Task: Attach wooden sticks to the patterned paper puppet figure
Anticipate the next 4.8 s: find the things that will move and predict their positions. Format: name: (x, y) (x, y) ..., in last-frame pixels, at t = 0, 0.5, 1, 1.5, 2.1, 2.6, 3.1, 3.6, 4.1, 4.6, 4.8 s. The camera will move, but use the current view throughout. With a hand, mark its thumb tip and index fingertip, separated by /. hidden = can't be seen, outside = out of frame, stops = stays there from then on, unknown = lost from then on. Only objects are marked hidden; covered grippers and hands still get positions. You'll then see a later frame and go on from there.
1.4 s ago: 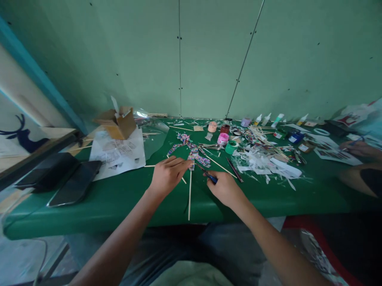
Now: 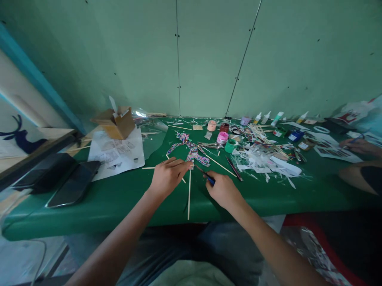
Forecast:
right hand: (208, 181)/(204, 176) (207, 182)/(203, 177) (207, 180)/(203, 173) (206, 183)/(201, 184) (209, 183)/(204, 180) (208, 179)/(205, 170) (207, 178)/(203, 174) (207, 183)/(203, 183) (208, 179)/(205, 170) (207, 181)/(204, 178) (209, 181)/(208, 172)

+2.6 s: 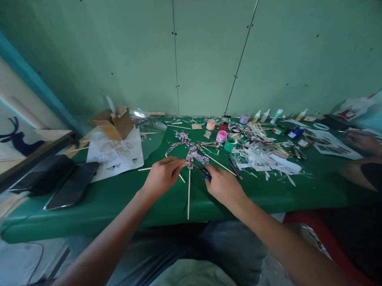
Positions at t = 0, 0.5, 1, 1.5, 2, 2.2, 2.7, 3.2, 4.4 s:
thin wooden stick: (152, 168) (149, 162) (153, 169) (154, 169) (155, 164) (155, 167) (154, 167) (155, 173) (177, 171)
right hand: (207, 178)/(204, 170) (206, 177)/(202, 174) (206, 182)/(202, 182) (208, 178)/(204, 170) (206, 180)/(204, 177) (209, 181)/(207, 171) (208, 181)/(205, 175) (210, 184)/(206, 178) (203, 182)/(201, 174)

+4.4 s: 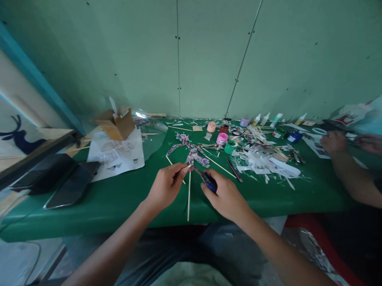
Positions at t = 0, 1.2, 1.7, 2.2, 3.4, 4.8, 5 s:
blue-handled pliers: (208, 182) (209, 182) (210, 182) (210, 182) (216, 179) (218, 178) (220, 178)
thin wooden stick: (178, 172) (178, 176) (178, 176) (179, 177) (158, 170) (163, 170) (164, 174)
left hand: (188, 169)/(192, 169) (188, 172)/(193, 172) (188, 172)/(192, 172) (189, 172)/(193, 173) (197, 166)/(203, 160) (202, 163)/(206, 159) (203, 164)/(208, 166)
right hand: (204, 184)/(202, 176) (205, 184)/(202, 175) (205, 185)/(203, 174) (207, 185)/(203, 174) (213, 183)/(212, 175) (214, 183)/(212, 176) (216, 184)/(213, 175)

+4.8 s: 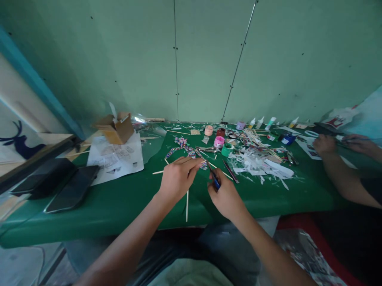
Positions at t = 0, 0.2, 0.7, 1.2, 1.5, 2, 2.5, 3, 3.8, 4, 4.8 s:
blue-handled pliers: (215, 180) (217, 179) (214, 181) (215, 182) (215, 185) (214, 187) (215, 197) (217, 191) (205, 183) (207, 177) (204, 177)
thin wooden stick: (163, 172) (164, 176) (162, 176) (159, 178) (159, 181) (157, 180) (150, 186) (148, 182) (162, 174) (160, 171) (160, 171)
left hand: (199, 165)/(204, 161) (200, 166)/(205, 168) (198, 166)/(203, 165) (197, 168)/(204, 162) (200, 170)/(203, 172) (195, 171)/(201, 167) (193, 179)/(201, 175) (195, 177)/(203, 169) (195, 168)/(197, 166) (194, 163)/(197, 160) (189, 163)/(192, 164)
right hand: (211, 184)/(209, 178) (213, 185)/(211, 176) (210, 185)/(207, 178) (211, 188)/(208, 181) (211, 191)/(208, 182) (209, 193)/(206, 184) (208, 201)/(205, 194) (212, 197)/(210, 186) (205, 193)/(202, 188) (207, 185)/(203, 177) (204, 184)/(201, 176)

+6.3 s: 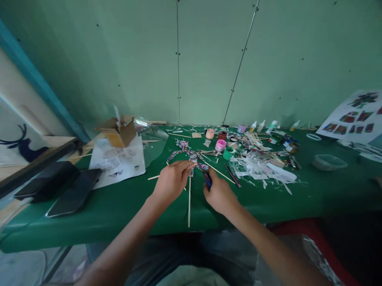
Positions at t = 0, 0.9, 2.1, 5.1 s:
blue-handled pliers: (207, 179) (213, 175) (214, 181) (213, 184)
thin wooden stick: (159, 176) (159, 178) (178, 177) (134, 166)
left hand: (192, 166)/(195, 165) (189, 164)/(194, 162) (192, 170)/(193, 169) (159, 155)/(158, 160)
right hand: (206, 186)/(204, 175) (207, 175)/(207, 165) (208, 184)/(204, 173) unknown

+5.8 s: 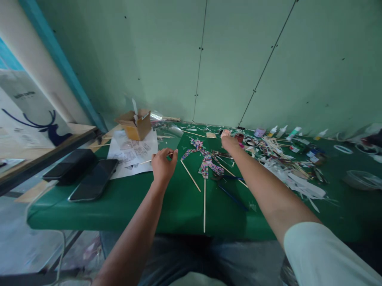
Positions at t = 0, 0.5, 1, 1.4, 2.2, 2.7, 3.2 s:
thin wooden stick: (151, 160) (151, 160) (151, 161) (168, 156) (181, 162) (181, 158) (179, 159)
left hand: (176, 151)/(174, 157) (176, 151)/(175, 156) (176, 152)/(174, 157) (196, 159)/(193, 154) (199, 162)/(198, 163) (191, 155)/(190, 156) (188, 154)/(187, 156)
right hand: (224, 145)/(224, 142) (226, 144)/(224, 142) (227, 141)/(225, 140) (207, 143)/(206, 146) (216, 172)/(211, 161) (292, 248)/(283, 238) (241, 224)/(236, 216)

